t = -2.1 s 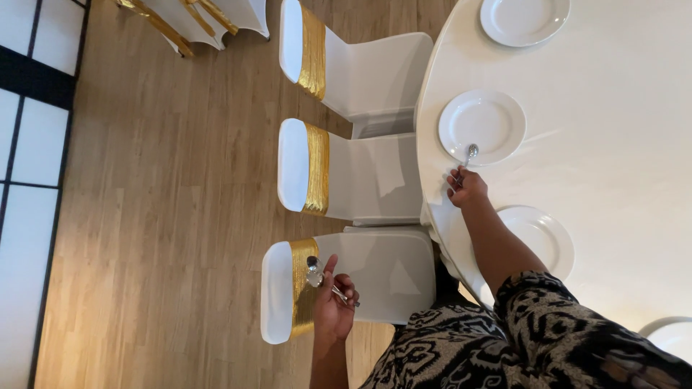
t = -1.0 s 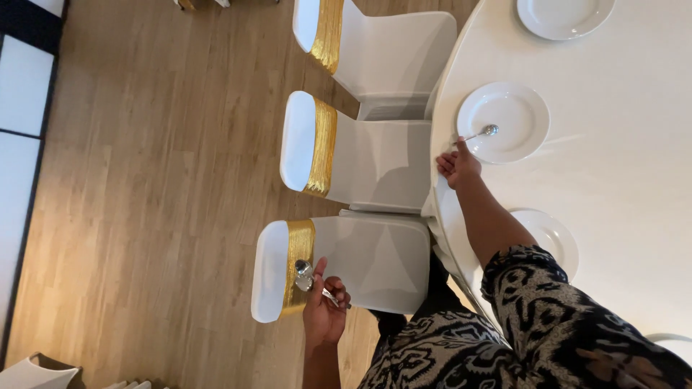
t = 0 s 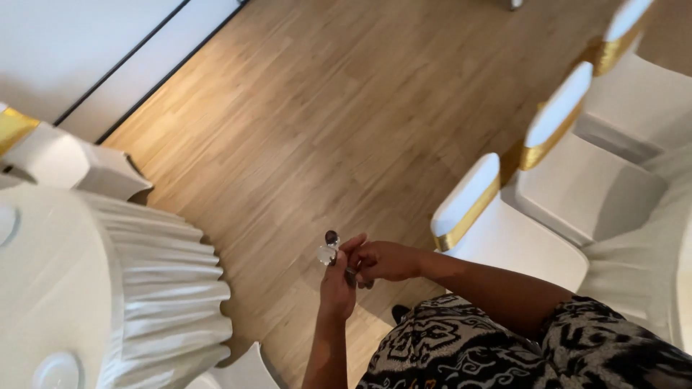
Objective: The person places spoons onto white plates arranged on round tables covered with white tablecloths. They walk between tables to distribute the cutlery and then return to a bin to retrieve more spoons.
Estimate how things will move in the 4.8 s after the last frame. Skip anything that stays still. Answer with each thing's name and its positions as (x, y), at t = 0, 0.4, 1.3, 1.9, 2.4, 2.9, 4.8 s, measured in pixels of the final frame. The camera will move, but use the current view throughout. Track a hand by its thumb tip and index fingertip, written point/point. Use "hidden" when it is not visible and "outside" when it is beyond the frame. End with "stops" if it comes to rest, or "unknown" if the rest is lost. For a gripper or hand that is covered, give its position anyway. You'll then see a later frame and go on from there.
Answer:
bunch of metal spoons: (333, 254) (298, 236) (346, 39) outside outside outside hidden
left hand: (339, 251)/(361, 239) (309, 231)/(324, 228) (352, 47)/(360, 48) outside outside outside unknown
right hand: (360, 278)/(357, 278) (331, 248)/(324, 252) (355, 46)/(357, 49) outside outside outside outside

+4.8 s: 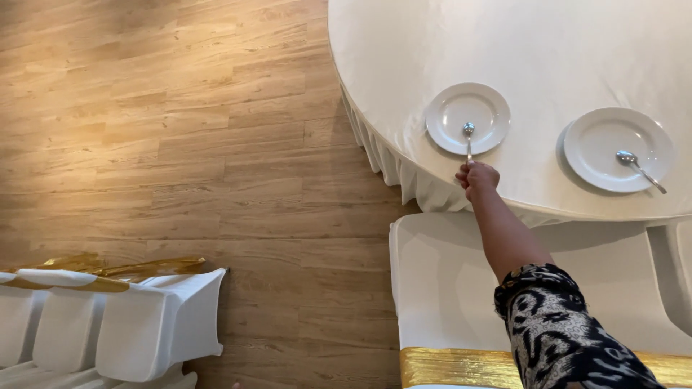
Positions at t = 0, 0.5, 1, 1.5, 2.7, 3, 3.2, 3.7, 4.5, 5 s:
bunch of metal spoons: hidden hidden (217, 381) outside hidden hidden hidden hidden hidden hidden
metal spoon: (468, 142) (447, 103) (487, 173) (487, 173) hidden hidden hidden hidden hidden hidden
right hand: (472, 161)/(470, 162) (445, 123)/(444, 126) (427, 273)/(425, 273) outside unknown

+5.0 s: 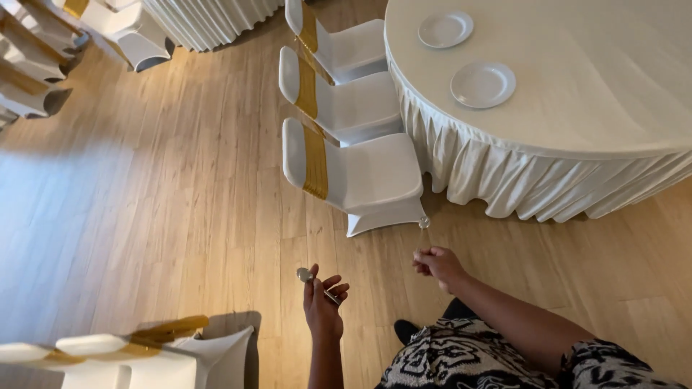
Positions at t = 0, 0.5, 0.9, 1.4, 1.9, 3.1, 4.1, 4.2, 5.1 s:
metal spoon: (425, 233) (470, 137) (467, 101) (465, 97) stops
metal spoon: (316, 284) (304, 214) (295, 213) (287, 201) (289, 198) (300, 166) (325, 86) (347, 78) (420, 34)
left hand: (315, 281)/(316, 266) (308, 217)/(310, 216) (295, 216)/(298, 215) (293, 207)/(295, 206) (293, 204)/(296, 203) (306, 172)/(309, 171) (320, 87)/(323, 87) (312, 87)/(313, 89) (263, 144)/(269, 152)
right hand: (415, 255)/(415, 257) (454, 147)/(452, 148) (455, 107)/(454, 107) (453, 103)/(454, 100) (453, 103)/(454, 100) (454, 100)/(455, 98) (331, 100)/(330, 105) (346, 91)/(346, 95) (409, 43)/(408, 42)

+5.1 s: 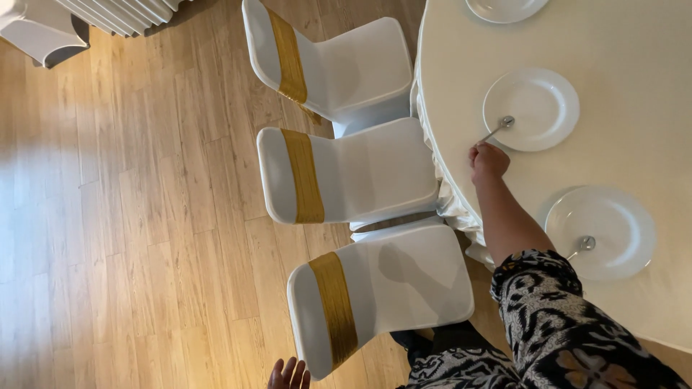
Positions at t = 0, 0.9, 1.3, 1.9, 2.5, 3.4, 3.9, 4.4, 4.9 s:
left hand: (274, 364)/(283, 360) (283, 369)/(287, 359) outside outside outside outside outside outside outside
right hand: (478, 145)/(477, 143) (483, 142)/(486, 151) (329, 247)/(319, 273) outside (157, 316)/(168, 334) outside (9, 198)/(17, 212) outside outside

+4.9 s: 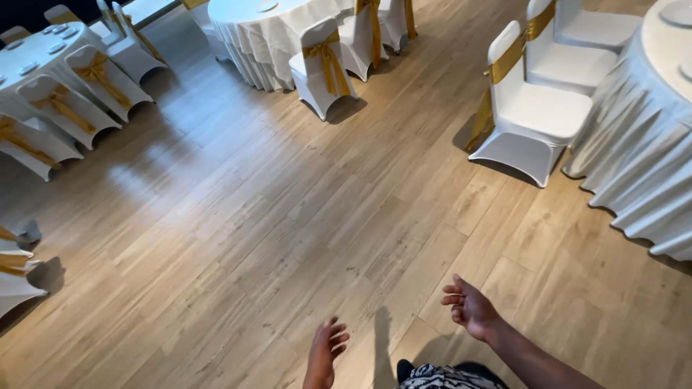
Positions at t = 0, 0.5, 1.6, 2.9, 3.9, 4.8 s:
left hand: (326, 323)/(337, 318) (386, 158)/(396, 163) (374, 10)/(380, 16) outside outside outside
right hand: (455, 275)/(446, 290) (478, 170)/(458, 179) (433, 31)/(421, 40) outside outside outside

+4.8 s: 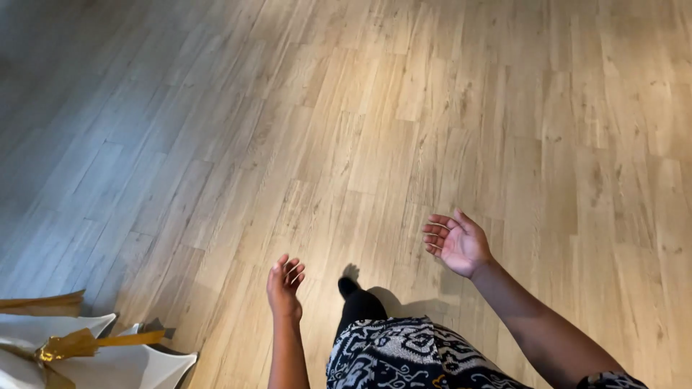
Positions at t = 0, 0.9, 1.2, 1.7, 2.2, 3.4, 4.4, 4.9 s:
left hand: (276, 265)/(286, 257) outside outside outside outside outside outside outside
right hand: (456, 210)/(431, 219) (437, 39)/(420, 50) outside outside outside outside outside outside

